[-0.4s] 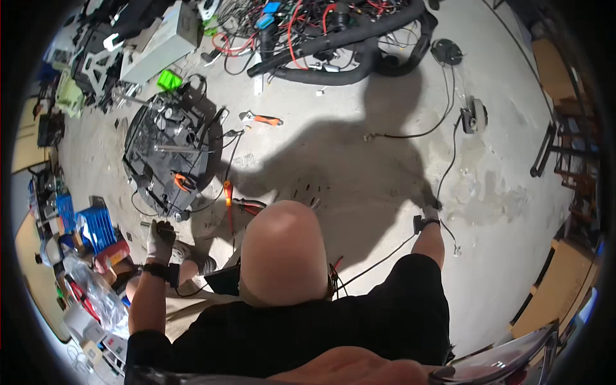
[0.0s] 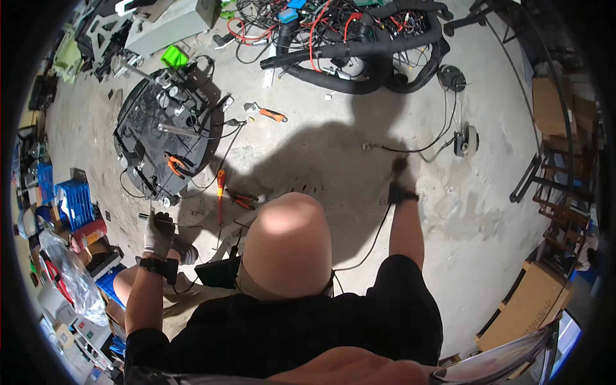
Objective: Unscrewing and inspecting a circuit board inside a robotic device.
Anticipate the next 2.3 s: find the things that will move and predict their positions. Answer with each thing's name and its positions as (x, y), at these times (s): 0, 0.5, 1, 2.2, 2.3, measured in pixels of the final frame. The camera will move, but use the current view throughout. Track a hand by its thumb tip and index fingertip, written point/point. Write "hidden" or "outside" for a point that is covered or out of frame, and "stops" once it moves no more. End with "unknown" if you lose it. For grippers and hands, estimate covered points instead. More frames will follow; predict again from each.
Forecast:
black-handled screwdriver: (156, 218) (161, 214) (152, 227) (133, 242) (132, 242)
left hand: (151, 211)/(159, 214) (156, 206)/(162, 209) (146, 220)/(152, 220) (126, 235)/(132, 231) (126, 237)/(132, 229)
right hand: (407, 154)/(404, 149) (372, 94)/(360, 94) (153, 181)/(133, 116) unknown

